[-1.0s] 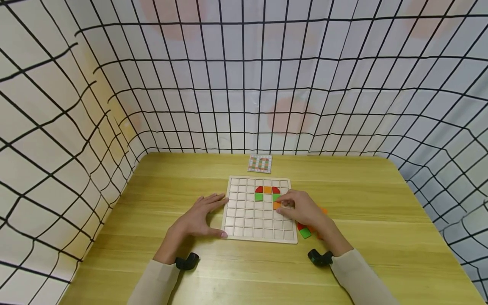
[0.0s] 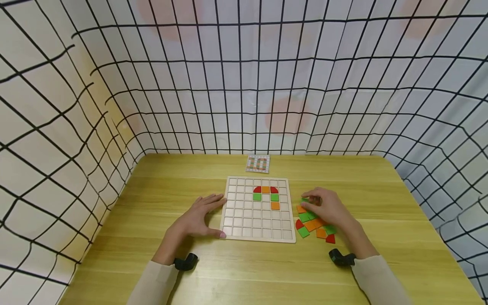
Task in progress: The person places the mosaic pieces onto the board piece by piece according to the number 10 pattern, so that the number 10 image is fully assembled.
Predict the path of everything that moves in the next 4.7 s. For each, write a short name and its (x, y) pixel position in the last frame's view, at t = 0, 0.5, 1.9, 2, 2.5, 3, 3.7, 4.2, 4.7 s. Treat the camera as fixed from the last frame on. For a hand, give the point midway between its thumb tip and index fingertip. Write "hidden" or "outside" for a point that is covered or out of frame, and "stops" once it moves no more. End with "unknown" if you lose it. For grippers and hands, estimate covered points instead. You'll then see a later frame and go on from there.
orange square tile: hidden (316, 206) (331, 202) (331, 201) (327, 199) (305, 198) (270, 201) (261, 203) (256, 205)
right hand: (304, 201) (318, 201) (335, 203) (335, 203) (330, 200) (307, 199) (274, 202) (265, 204) (261, 205)

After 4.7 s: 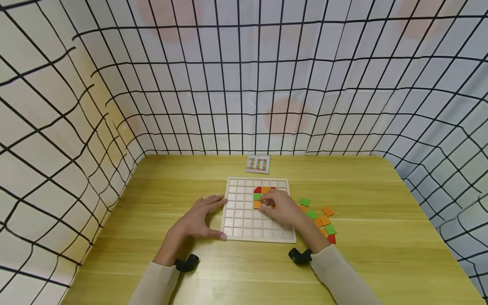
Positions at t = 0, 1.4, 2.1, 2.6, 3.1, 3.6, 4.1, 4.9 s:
green square tile: (305, 202) hidden (311, 200) (312, 200) (312, 201) (308, 201) (295, 205) (278, 214)
right hand: (262, 205) (290, 199) (313, 199) (316, 201) (316, 202) (312, 202) (299, 208) (282, 215)

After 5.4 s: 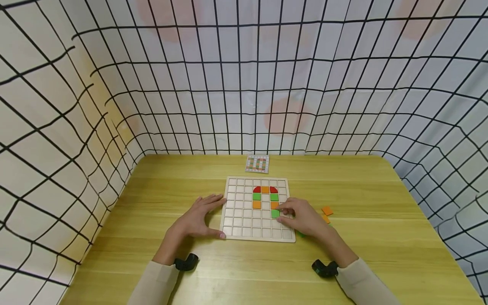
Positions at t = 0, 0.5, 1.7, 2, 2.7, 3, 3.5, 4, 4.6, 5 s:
green square tile: (329, 229) (329, 229) (329, 229) (332, 228) (339, 227) (339, 226) (334, 219) (308, 212) (276, 211) (264, 211)
right hand: (279, 215) (281, 214) (326, 217) (334, 219) (341, 225) (341, 226) (336, 220) (310, 213) (279, 212) (267, 213)

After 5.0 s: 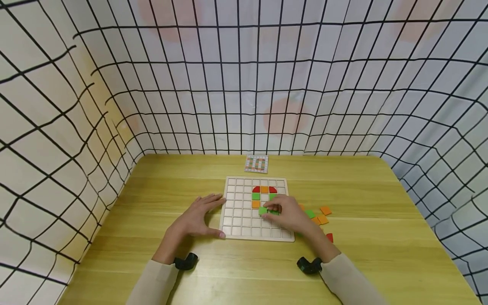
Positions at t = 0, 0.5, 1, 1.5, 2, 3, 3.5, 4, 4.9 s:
right hand: (266, 213) (260, 213) (259, 214) (261, 212) (278, 210) (320, 221) (326, 229) (331, 227) (330, 231)

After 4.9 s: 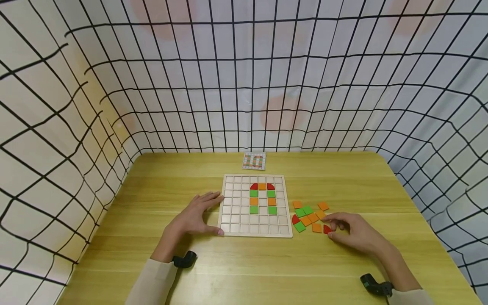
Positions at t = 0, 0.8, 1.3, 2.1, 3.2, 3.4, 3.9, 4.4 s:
red quarter-circle tile: (327, 229) (326, 229) (328, 227) (326, 230) (330, 229) (330, 228) (323, 220) (294, 212)
right hand: (327, 226) (326, 228) (327, 228) (330, 226) (332, 228) (330, 229) (322, 223) (294, 216)

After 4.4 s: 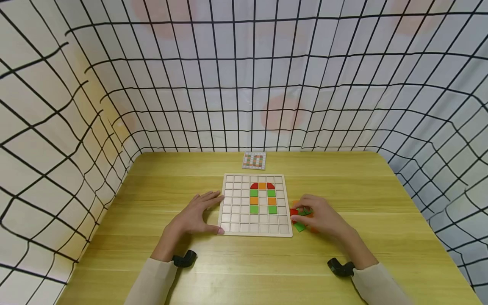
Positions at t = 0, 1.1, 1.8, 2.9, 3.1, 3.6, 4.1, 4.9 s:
red quarter-circle tile: (294, 212) (274, 217) stops
orange square tile: (323, 206) (323, 206) (323, 206) (326, 205) (330, 204) (329, 204) (328, 204) (303, 203)
right hand: (294, 215) (274, 220) (282, 214) (331, 202) (335, 201) (332, 203) (331, 204) (305, 204)

